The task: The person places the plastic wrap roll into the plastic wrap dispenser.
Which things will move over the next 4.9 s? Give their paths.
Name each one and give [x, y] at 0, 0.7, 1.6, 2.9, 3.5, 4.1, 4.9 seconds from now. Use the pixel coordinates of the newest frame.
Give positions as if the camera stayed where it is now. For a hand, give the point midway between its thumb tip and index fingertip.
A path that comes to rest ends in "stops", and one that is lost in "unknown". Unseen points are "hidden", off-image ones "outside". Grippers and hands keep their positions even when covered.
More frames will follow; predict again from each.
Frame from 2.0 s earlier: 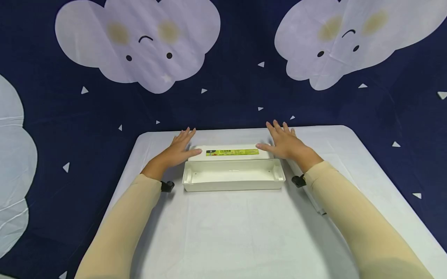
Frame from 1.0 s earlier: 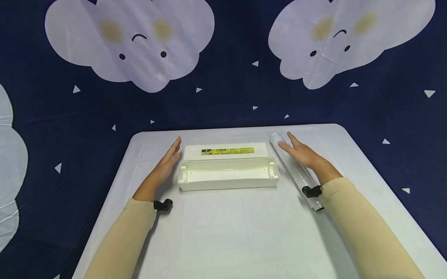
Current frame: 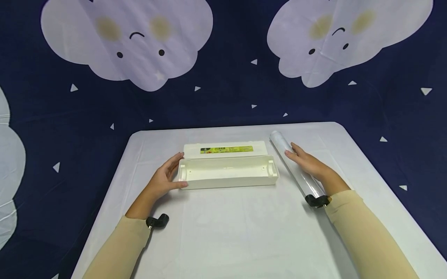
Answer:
clear plastic wrap roll: [295, 167] [298, 167] [298, 167] [291, 155] [284, 151] [275, 149] [260, 150]
right hand: [290, 147] [294, 161] [296, 161] [290, 149] [282, 146] [274, 145] [258, 147]

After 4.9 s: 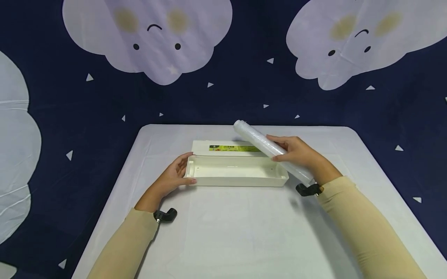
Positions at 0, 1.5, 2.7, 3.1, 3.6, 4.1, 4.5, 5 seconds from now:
clear plastic wrap roll: [273, 152] [253, 155] [244, 160] [241, 164] [236, 166] [234, 167] stops
right hand: [270, 148] [251, 154] [244, 161] [241, 164] [236, 168] stops

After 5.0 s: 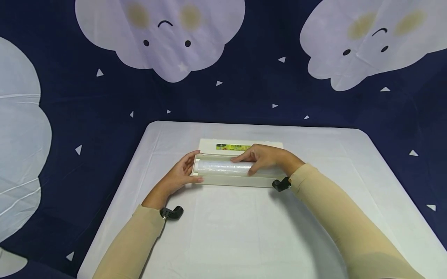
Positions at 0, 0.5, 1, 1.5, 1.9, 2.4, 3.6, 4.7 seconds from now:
right hand: [241, 169] [241, 171] [241, 170] [245, 168] [253, 168] [259, 169] [283, 163] [292, 169]

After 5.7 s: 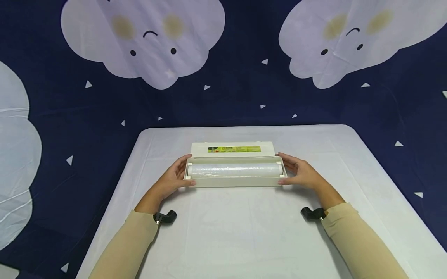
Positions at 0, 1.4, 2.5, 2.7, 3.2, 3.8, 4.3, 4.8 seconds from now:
white dispenser lid with green label: [233, 150] [233, 150] [233, 149] [233, 149] [231, 149] [228, 145] [228, 141] [232, 138]
left hand: [194, 170] [192, 143] [202, 149] [203, 150] [202, 151] [197, 147] [196, 144] [197, 142]

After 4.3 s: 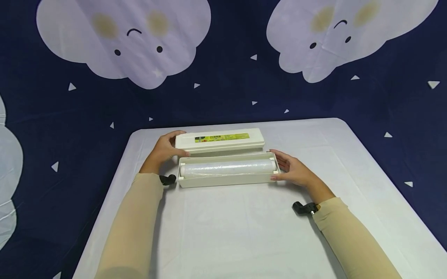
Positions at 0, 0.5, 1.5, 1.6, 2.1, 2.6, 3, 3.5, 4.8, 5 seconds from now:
white dispenser lid with green label: [220, 139] [223, 136] [227, 145] [226, 146] [227, 151] [228, 155] [229, 158] stops
left hand: [188, 143] [189, 141] [189, 147] [188, 149] [188, 153] [189, 157] [189, 159] [189, 159] [189, 164] [188, 164]

